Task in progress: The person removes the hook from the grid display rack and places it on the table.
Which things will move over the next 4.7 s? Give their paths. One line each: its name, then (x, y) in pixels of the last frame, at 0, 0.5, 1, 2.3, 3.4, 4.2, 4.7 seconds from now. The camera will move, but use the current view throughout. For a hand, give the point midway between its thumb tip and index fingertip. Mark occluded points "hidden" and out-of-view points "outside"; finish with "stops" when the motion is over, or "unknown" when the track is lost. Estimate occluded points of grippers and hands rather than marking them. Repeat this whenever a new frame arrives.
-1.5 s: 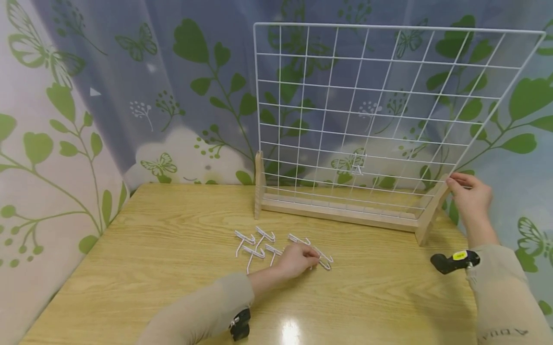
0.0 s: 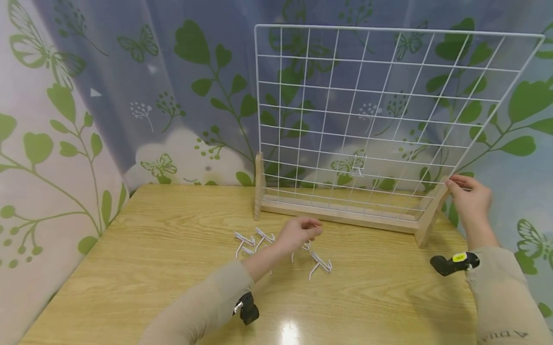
white metal display hook: (358, 170) (358, 170) (358, 170) (358, 169) (363, 167) (362, 157) (347, 163)
left hand: (321, 225) (330, 208) (335, 196) (351, 168) (361, 169) (361, 165) (343, 167)

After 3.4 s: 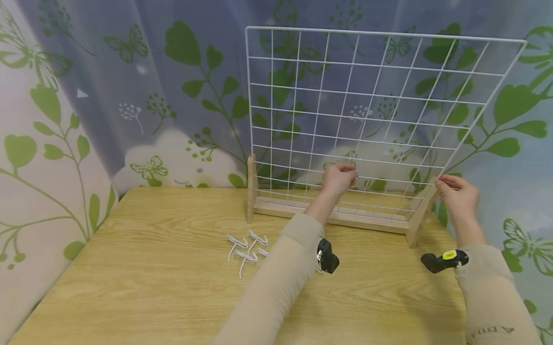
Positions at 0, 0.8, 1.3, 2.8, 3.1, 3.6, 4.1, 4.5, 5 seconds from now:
white metal display hook: (354, 169) (353, 159) (339, 164) (287, 200) (279, 206) (251, 212) (232, 219) (220, 224) (216, 232)
left hand: (353, 171) (352, 166) (335, 168) (287, 207) (277, 212) (250, 217) (232, 223) (220, 226) (216, 235)

